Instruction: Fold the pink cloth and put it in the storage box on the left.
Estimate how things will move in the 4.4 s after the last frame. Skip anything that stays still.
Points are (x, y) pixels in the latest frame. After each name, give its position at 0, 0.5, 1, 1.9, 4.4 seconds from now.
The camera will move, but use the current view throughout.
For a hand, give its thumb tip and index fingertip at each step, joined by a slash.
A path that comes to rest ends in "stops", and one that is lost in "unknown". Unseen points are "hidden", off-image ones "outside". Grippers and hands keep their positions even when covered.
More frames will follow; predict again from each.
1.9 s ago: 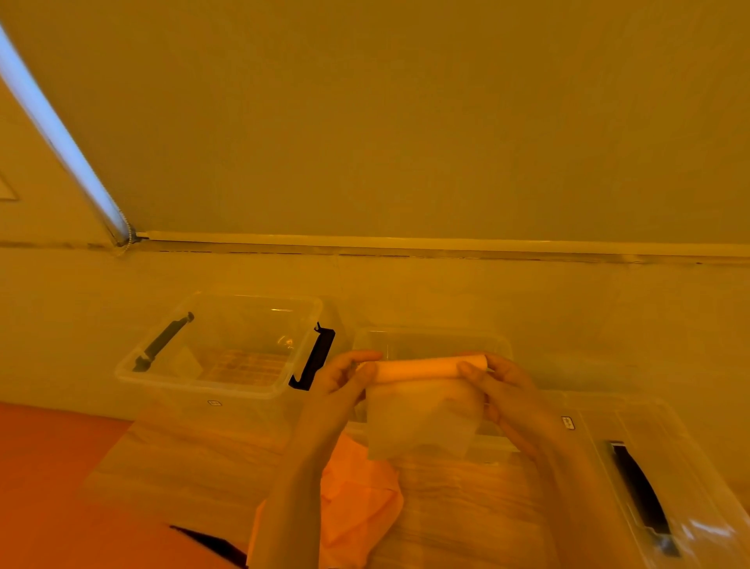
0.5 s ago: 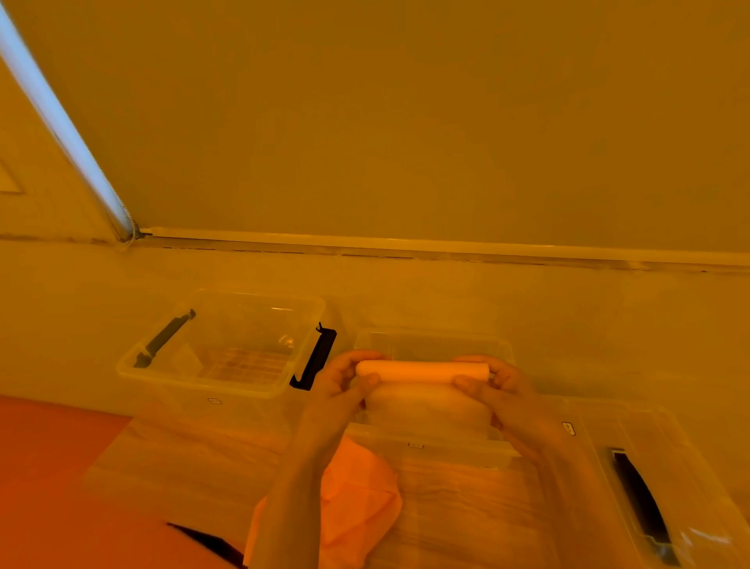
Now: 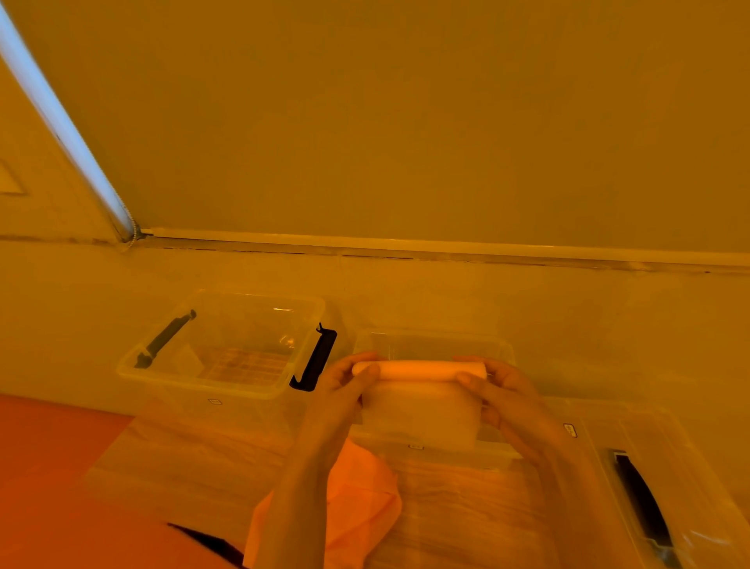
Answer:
pink cloth: (421, 375) (423, 375) (416, 375) (417, 372) (241, 363)
left hand: (375, 365)/(381, 354) (391, 365)/(383, 340) (377, 362)/(380, 342) (375, 367)/(389, 360) (230, 378)/(246, 371)
right hand: (459, 379)/(449, 361) (453, 372)/(446, 355) (451, 374)/(441, 361) (453, 360)/(446, 359) (259, 364)/(263, 356)

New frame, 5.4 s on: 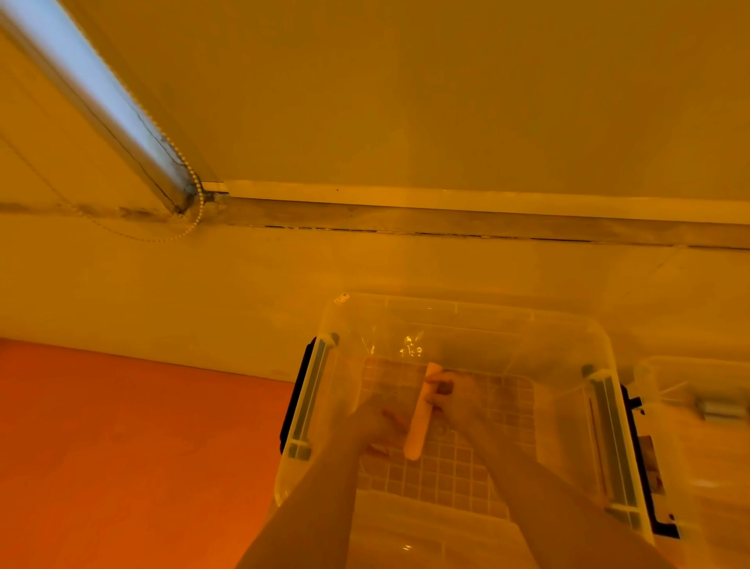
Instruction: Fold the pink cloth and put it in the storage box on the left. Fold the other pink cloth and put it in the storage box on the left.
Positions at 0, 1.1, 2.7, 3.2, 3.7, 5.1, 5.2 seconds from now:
left hand: (401, 435)/(406, 420) outside unknown
right hand: (431, 399)/(428, 382) outside outside outside outside outside outside

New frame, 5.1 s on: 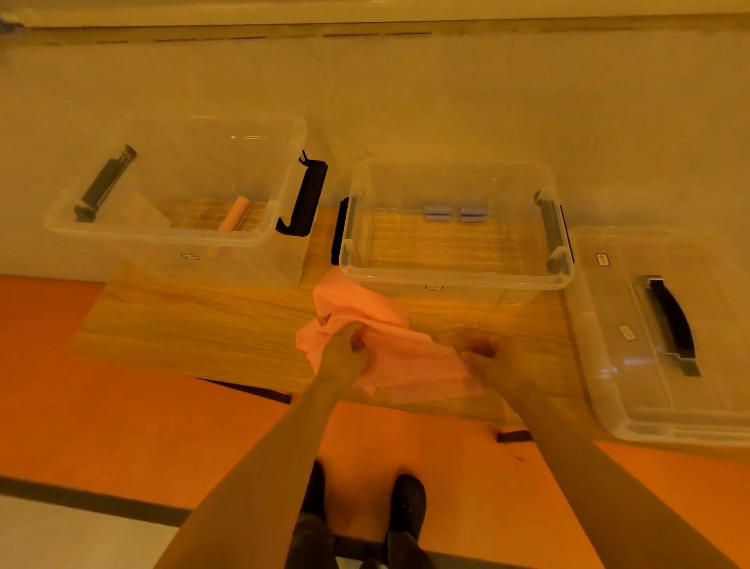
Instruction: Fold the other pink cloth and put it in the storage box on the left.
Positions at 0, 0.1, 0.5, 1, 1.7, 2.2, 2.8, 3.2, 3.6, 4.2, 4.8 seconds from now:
pink cloth: (382, 341) (383, 342) (371, 341) (364, 338) (367, 342) (368, 345) (362, 351) (372, 342) stops
left hand: (362, 349)/(362, 329) (366, 354)/(368, 333) (395, 382)/(391, 359) (390, 382)/(390, 367) (381, 377)/(384, 363) (356, 366)/(358, 346) (338, 338)/(341, 317) (342, 334)/(343, 316) (346, 386)/(343, 369) (358, 410)/(363, 389) (352, 407)/(357, 389)
right hand: (464, 355)/(464, 338) (465, 361)/(464, 344) (459, 378)/(458, 357) (445, 369)/(440, 356) (450, 363)/(443, 361) (436, 371)/(427, 361) (426, 342)/(420, 328) (418, 342)/(417, 313) (427, 363)/(430, 338) (434, 421)/(428, 409) (425, 406)/(428, 406)

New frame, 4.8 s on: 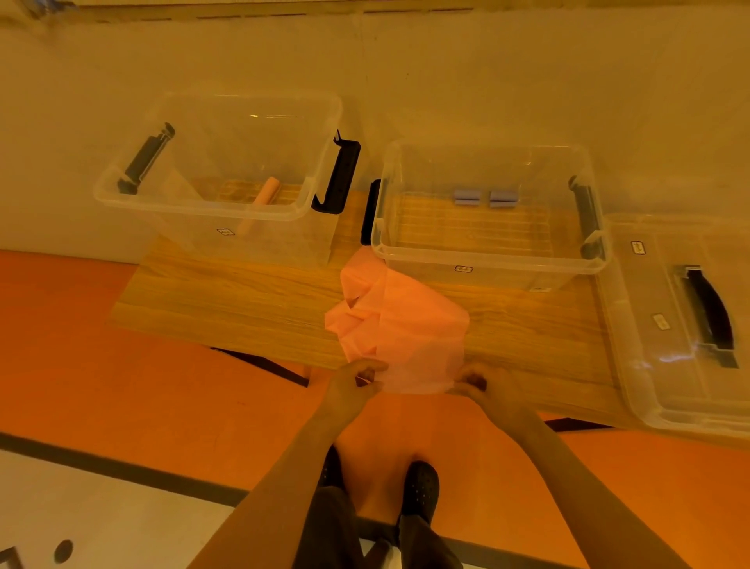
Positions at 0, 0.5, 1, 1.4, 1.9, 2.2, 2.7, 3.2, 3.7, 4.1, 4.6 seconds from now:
pink cloth: (401, 323) (399, 314) (400, 321) (384, 283) (340, 224) (303, 150) (285, 94) (280, 93) (260, 82) (260, 84) (269, 95)
left hand: (379, 383)/(385, 366) (384, 363)/(386, 352) (377, 275)/(383, 260) (337, 139)/(344, 121) (258, 14)/outside outside outside outside outside outside outside
right hand: (452, 385)/(454, 385) (458, 368)/(459, 363) (475, 276)/(471, 265) (465, 164)/(469, 134) (415, 21)/outside outside outside outside outside outside outside

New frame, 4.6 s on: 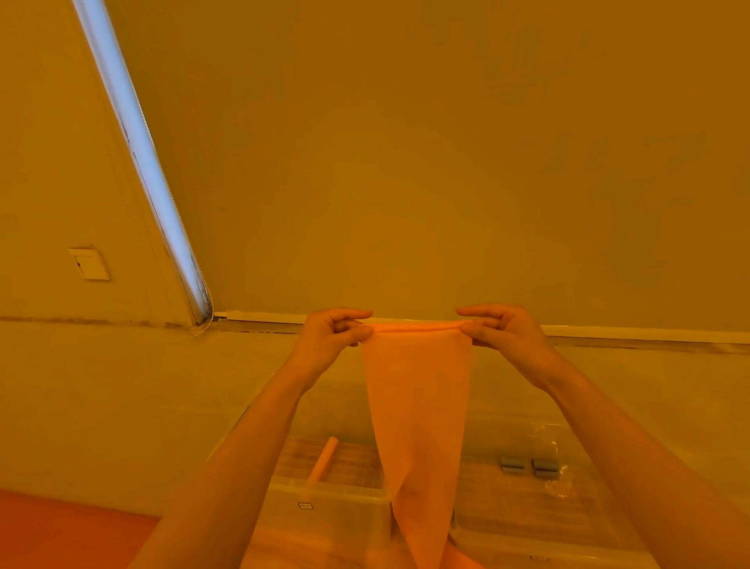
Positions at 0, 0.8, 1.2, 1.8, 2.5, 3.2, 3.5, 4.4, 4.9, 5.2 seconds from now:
pink cloth: (420, 436) (425, 431) (430, 424) (450, 427) (512, 472) (550, 506) (544, 477) (494, 413) (477, 421) (462, 428)
left hand: (371, 330)/(373, 316) (374, 325)/(380, 316) (382, 311)/(384, 310) (402, 305)/(408, 293) (450, 308)/(464, 298) (478, 331)/(488, 329) (479, 320)/(501, 310) (445, 297)/(455, 294) (429, 306)/(436, 295) (417, 313)/(420, 309)
right hand: (463, 328)/(456, 311) (466, 323)/(460, 313) (474, 312)/(471, 308) (493, 302)/(491, 295) (566, 305)/(562, 293) (606, 337)/(589, 323) (594, 324)/(587, 315) (540, 303)/(534, 297) (517, 311)/(512, 301) (508, 317)/(503, 312)

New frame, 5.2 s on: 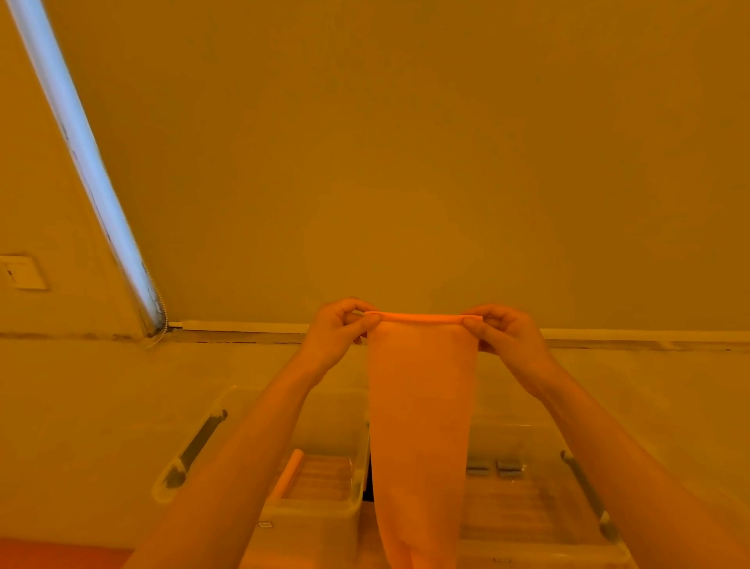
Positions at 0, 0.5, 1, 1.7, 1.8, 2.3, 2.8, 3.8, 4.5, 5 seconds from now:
left hand: (376, 319)/(378, 315) (377, 323)/(384, 320) (372, 316)/(375, 315) (376, 327)/(380, 311) (375, 330)/(378, 323) (375, 330)/(383, 321) (373, 329)/(377, 326) (372, 328)/(374, 326) (374, 330)/(382, 317) (366, 329)/(369, 327)
right hand: (465, 321)/(460, 316) (464, 329)/(455, 325) (455, 320)/(449, 316) (458, 333)/(451, 316) (459, 335)/(451, 322) (466, 335)/(455, 326) (459, 335)/(450, 327) (456, 336)/(449, 330) (453, 334)/(449, 325) (446, 331)/(437, 325)

